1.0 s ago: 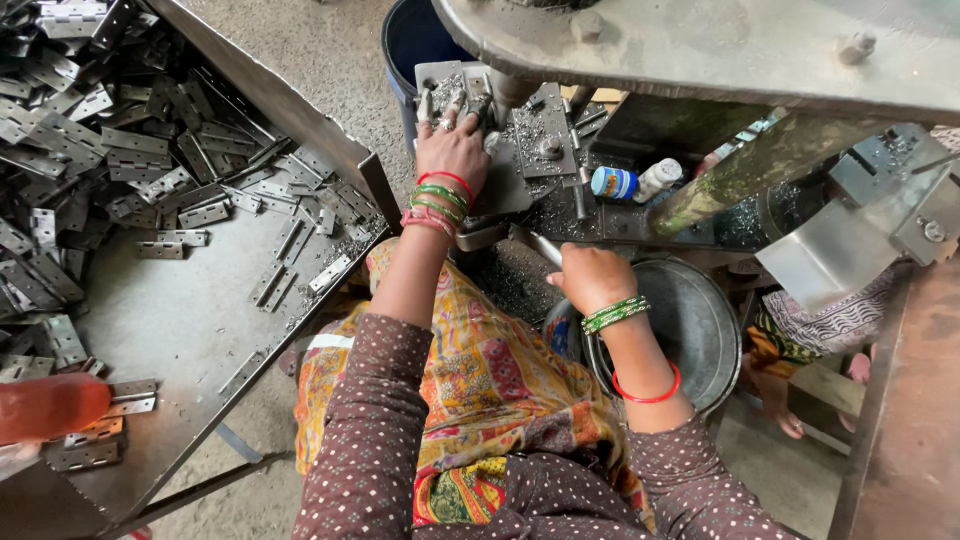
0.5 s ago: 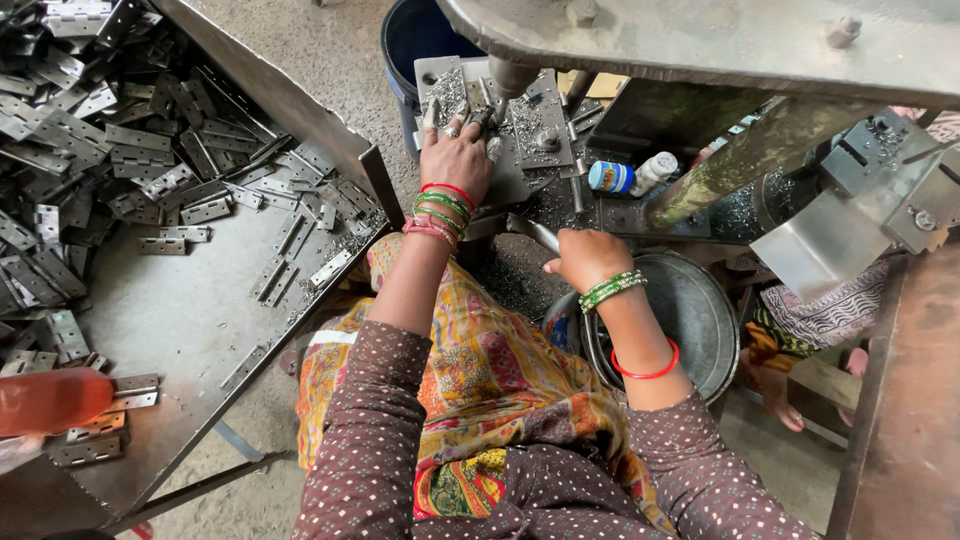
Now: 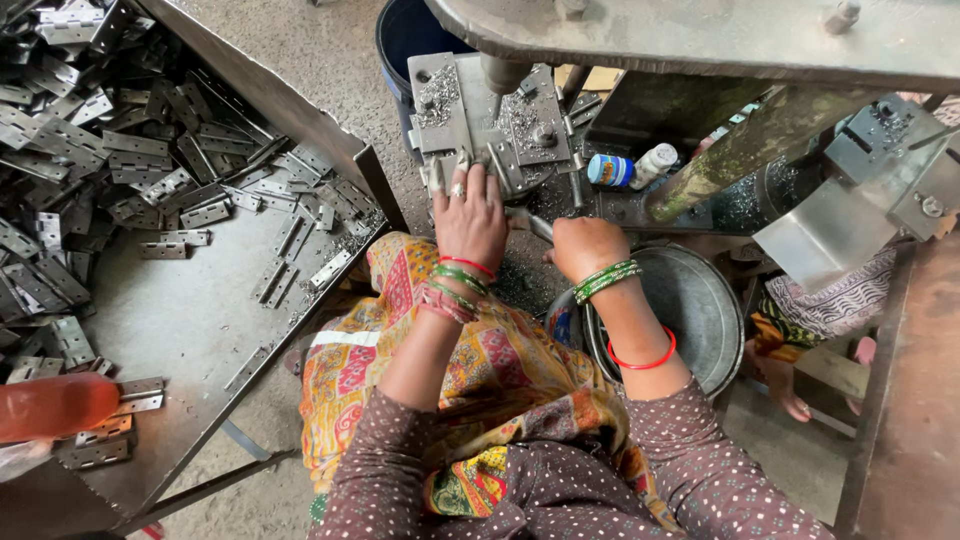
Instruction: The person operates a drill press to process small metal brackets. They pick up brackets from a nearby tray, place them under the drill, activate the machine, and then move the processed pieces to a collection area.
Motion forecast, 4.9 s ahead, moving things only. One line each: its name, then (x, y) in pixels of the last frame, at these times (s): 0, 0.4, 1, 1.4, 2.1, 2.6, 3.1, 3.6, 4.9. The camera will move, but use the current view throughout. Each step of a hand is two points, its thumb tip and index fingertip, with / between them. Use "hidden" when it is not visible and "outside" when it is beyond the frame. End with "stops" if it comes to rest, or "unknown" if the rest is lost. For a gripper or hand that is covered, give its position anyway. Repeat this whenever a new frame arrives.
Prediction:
metal drill press lever: (540, 228) (539, 226) (541, 229) (542, 228) (553, 270) (544, 276) (552, 260) (550, 267) (595, 246)
small steel hinge bracket: (497, 168) (500, 192) (509, 177) (502, 157) (499, 149) (491, 135) (492, 123) (491, 115) (481, 98)
left hand: (497, 198)/(489, 180) (500, 204)/(494, 191) (504, 212)/(492, 181) (493, 174)/(488, 162) (495, 170)/(492, 161) (479, 158)/(477, 153) (487, 158)/(485, 152) (487, 157)/(488, 157) (301, 286)/(281, 271)
right hand: (545, 260)/(568, 250) (556, 248)/(568, 245) (543, 258)/(566, 249) (547, 256)/(570, 247) (552, 292)/(576, 291) (543, 295)/(566, 296) (545, 284)/(577, 286) (546, 289)/(572, 286) (608, 243)/(621, 232)

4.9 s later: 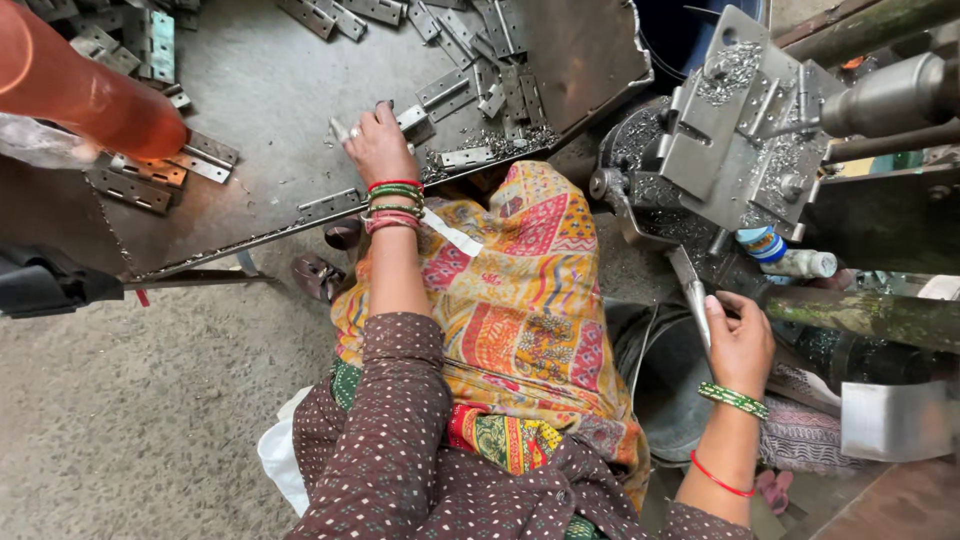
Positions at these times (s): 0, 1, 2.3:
metal drill press lever: (691, 293) (668, 282) (643, 270)
small steel hinge bracket: (411, 126) (510, 113) (746, 158)
left hand: (394, 136)/(387, 110) (481, 127)/(481, 83) (695, 165)/(698, 157)
right hand: (710, 300)/(723, 296) (681, 293)/(688, 290) (638, 278)/(655, 278)

